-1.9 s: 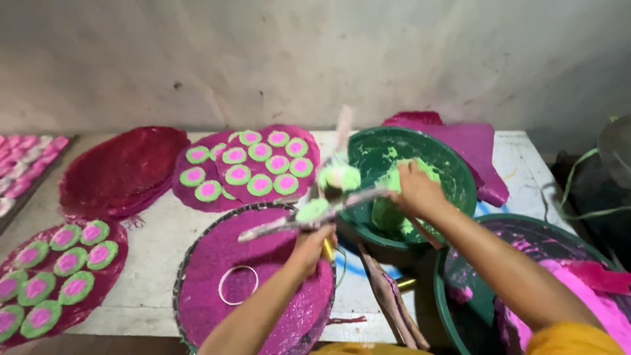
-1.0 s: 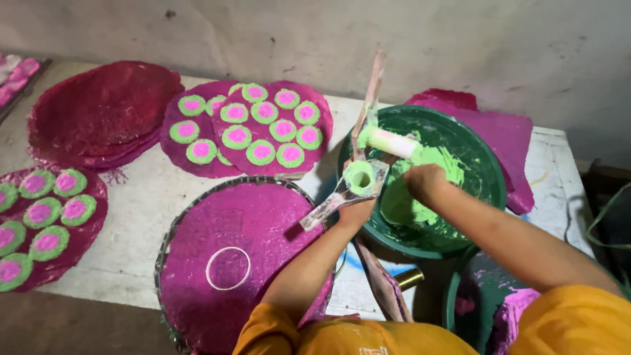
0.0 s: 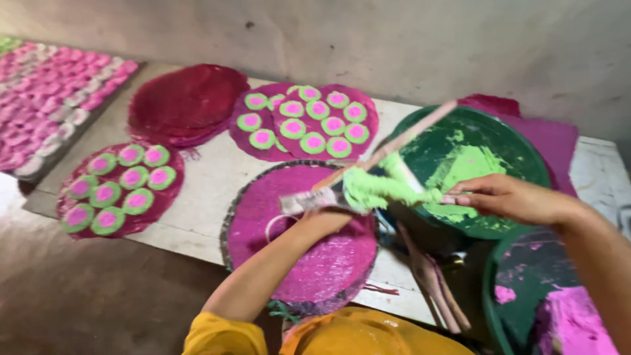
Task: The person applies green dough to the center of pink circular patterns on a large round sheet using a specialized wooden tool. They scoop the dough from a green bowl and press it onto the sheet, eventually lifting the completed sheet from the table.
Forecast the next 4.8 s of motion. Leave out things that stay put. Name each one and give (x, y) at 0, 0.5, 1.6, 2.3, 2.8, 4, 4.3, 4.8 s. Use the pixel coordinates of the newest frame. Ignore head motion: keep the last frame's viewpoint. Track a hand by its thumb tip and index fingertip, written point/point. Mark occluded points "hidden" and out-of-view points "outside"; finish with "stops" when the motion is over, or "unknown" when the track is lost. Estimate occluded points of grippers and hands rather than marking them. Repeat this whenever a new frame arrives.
wooden press base with brass barrel: (345, 195) (272, 215) (248, 191) (235, 205) (235, 220) (223, 222) (227, 221) (218, 186)
wooden press plunger: (389, 158) (303, 181) (258, 136) (269, 161) (271, 185) (267, 176) (265, 178) (241, 140)
wooden spatula stick: (439, 199) (331, 221) (289, 213) (304, 210) (274, 222) (311, 208) (321, 220) (258, 229)
left hand: (374, 195)/(372, 164) (288, 215)/(292, 209) (265, 187)/(240, 150) (262, 193)/(237, 156) (256, 220)/(257, 217) (241, 208)/(237, 181) (241, 209)/(237, 196) (237, 185)/(223, 154)
right hand: (454, 199)/(440, 197) (361, 237)/(344, 221) (302, 228)/(305, 211) (315, 218)/(317, 209) (304, 232)/(297, 222) (274, 222)/(264, 205) (280, 229)/(277, 221) (275, 242)/(275, 229)

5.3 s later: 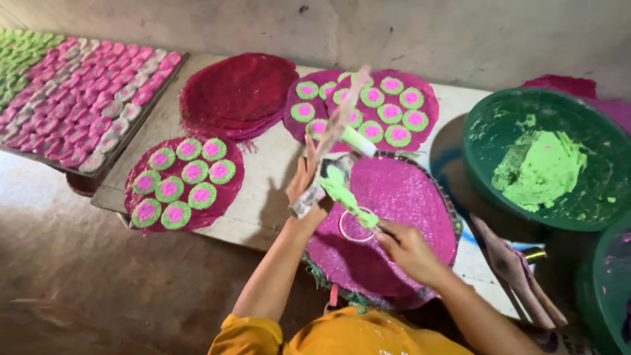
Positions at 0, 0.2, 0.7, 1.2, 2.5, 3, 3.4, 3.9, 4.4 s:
wooden press base with brass barrel: (325, 185) (358, 202) (326, 199) (379, 252) (445, 196) (329, 276) (353, 265) (317, 254) (313, 236)
wooden press plunger: (343, 130) (384, 128) (356, 151) (476, 203) (486, 212) (385, 258) (381, 233) (339, 232) (335, 223)
wooden spatula stick: (367, 219) (428, 203) (582, 141) (612, 194) hidden hidden hidden hidden hidden
white ring mold: (358, 225) (358, 225) (358, 225) (358, 225) (343, 218) (319, 258) stops
left hand: (339, 174)/(308, 136) (359, 188)/(357, 141) (356, 214)/(353, 199) (402, 268)/(402, 241) (335, 229)/(332, 220) (263, 209)/(309, 184) (269, 222)/(276, 202) (245, 208)/(258, 208) (251, 192)/(268, 192)
right hand: (382, 234)/(378, 221) (434, 214)/(428, 218) (542, 159)/(577, 127) (474, 213)/(477, 152) (451, 265)/(442, 229) (421, 281)/(385, 300) (445, 248)/(444, 268) (382, 239)/(396, 245) (368, 235)/(395, 259)

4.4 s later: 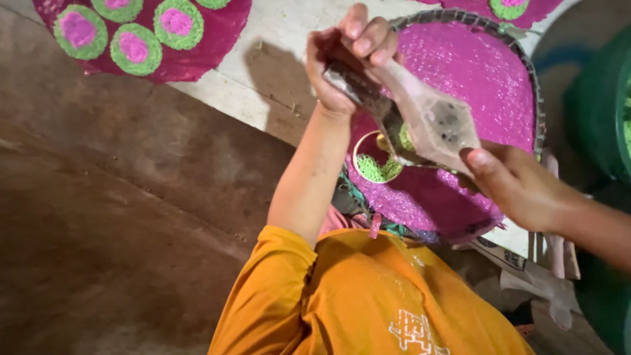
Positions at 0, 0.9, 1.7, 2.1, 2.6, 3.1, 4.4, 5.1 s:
wooden press base with brass barrel: (394, 133) (533, 159) (550, 181) (549, 183) (551, 183) (544, 186) (514, 184) (433, 159)
wooden press plunger: (439, 123) (600, 186) (611, 217) (609, 217) (606, 217) (603, 214) (568, 201) (475, 152)
white ring mold: (378, 157) (383, 155) (384, 158) (384, 156) (401, 103) (422, 166) stops
round woven tray with pink sheet: (442, 128) (442, 128) (442, 128) (442, 128) (442, 128) (460, 123) (487, 148) (487, 148)
left hand: (317, 33)/(348, 43) (380, 190)/(384, 115) (394, 187)/(408, 157) (388, 188)/(398, 132) (391, 127)/(377, 53) (382, 149)/(378, 119) (377, 158)/(345, 120) (380, 61)/(407, 80)
right hand: (473, 149)/(484, 184) (622, 215)/(529, 201) outside/(523, 202) (629, 261)/(520, 209) (623, 261)/(523, 211) (613, 266)/(514, 212) (593, 251)/(505, 211) (501, 178)/(494, 204)

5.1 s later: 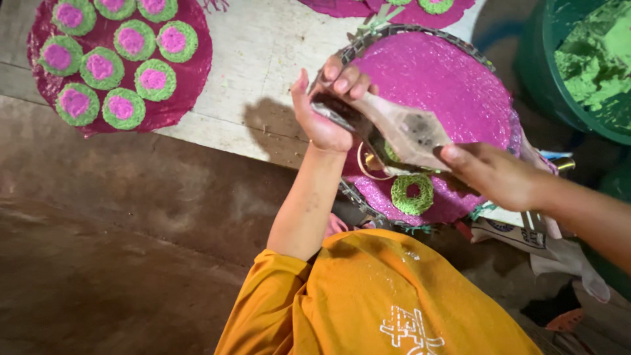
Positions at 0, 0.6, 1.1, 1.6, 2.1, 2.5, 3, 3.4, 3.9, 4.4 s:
wooden press base with brass barrel: (380, 148) (380, 132) (428, 148) (527, 133) (427, 127) (364, 97) (367, 91) (370, 110) (520, 83) (577, 128)
wooden press plunger: (414, 133) (413, 124) (459, 133) (577, 138) (458, 111) (380, 70) (385, 67) (386, 84) (556, 66) (621, 111)
white ring mold: (378, 158) (378, 158) (378, 158) (376, 141) (359, 110) (359, 110) (359, 110) (359, 110) (356, 107) (404, 73)
left hand: (302, 73)/(329, 84) (320, 59)/(336, 73) (358, 94)/(381, 86) (377, 169)/(370, 99) (377, 82)/(374, 41) (286, 8)/(301, 31) (302, 16)/(311, 38) (309, 24)/(315, 42) (376, 124)/(347, 72) (446, 106)/(423, 28)
right hand: (448, 151)/(457, 176) (437, 144)/(442, 166) (500, 158)/(498, 182) (606, 170)/(509, 175) (493, 130)/(462, 158) (414, 80)/(426, 120) (412, 76)/(421, 96) (417, 86)/(422, 110) (582, 129)/(510, 124) (618, 187)/(547, 171)

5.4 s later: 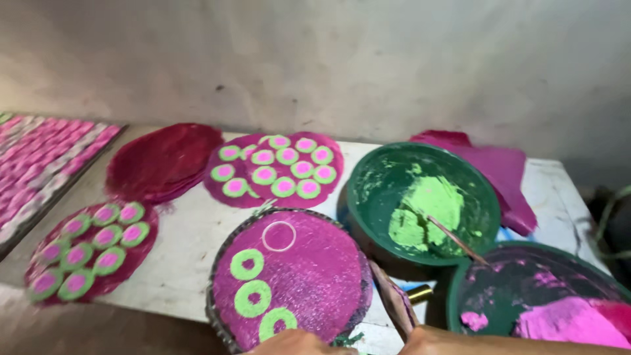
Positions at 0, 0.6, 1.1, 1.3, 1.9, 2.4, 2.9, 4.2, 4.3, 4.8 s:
wooden press base with brass barrel: hidden (350, 257) (358, 208) (361, 212) (334, 198) (279, 251) (193, 220) (199, 248) (203, 244) (178, 227)
wooden press plunger: hidden (396, 232) (376, 167) (378, 170) (355, 161) (322, 219) (208, 174) (242, 210) (245, 209) (205, 178)
wooden spatula stick: (456, 240) (450, 225) (446, 214) (434, 226) (448, 230) (392, 242) (283, 256) (337, 227) (321, 240) (267, 224)
left hand: (332, 353)/(348, 346) (349, 272)/(363, 276) (380, 215)/(379, 207) (384, 217)/(382, 206) (353, 195)/(345, 183) (290, 255)/(295, 246) (210, 213)/(205, 195) (214, 250)/(215, 231) (226, 252)/(221, 231) (192, 215)/(191, 201)

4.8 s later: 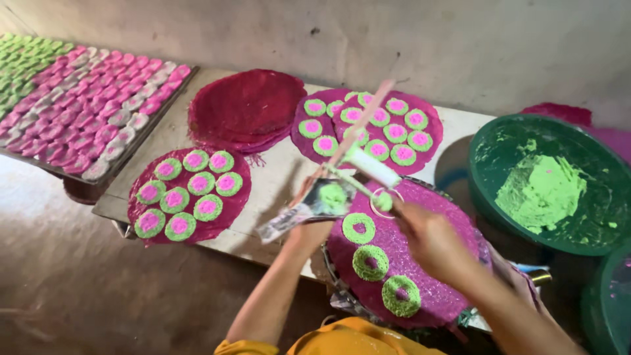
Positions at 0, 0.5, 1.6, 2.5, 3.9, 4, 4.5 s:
wooden press base with brass barrel: (320, 202) (348, 192) (376, 290) (461, 263) (464, 257) (469, 258) (464, 255)
wooden press plunger: (352, 150) (372, 134) (440, 314) (505, 292) (503, 289) (508, 289) (502, 287)
wooden spatula stick: (385, 202) (384, 215) (593, 219) stops
round woven tray with pink sheet: (404, 254) (404, 254) (404, 254) (417, 255) (405, 254) (404, 251) (404, 229)
left hand: (337, 190)/(333, 175) (359, 190)/(344, 154) (401, 309)/(396, 288) (345, 190)/(349, 187) (343, 287)/(350, 274) (342, 285)/(348, 270) (331, 251)/(322, 239)
right hand: (398, 227)/(392, 204) (401, 231)/(395, 220) (443, 321)/(442, 307) (424, 281)/(430, 250) (447, 317)/(453, 281) (449, 318)/(458, 282) (447, 317)/(448, 284)

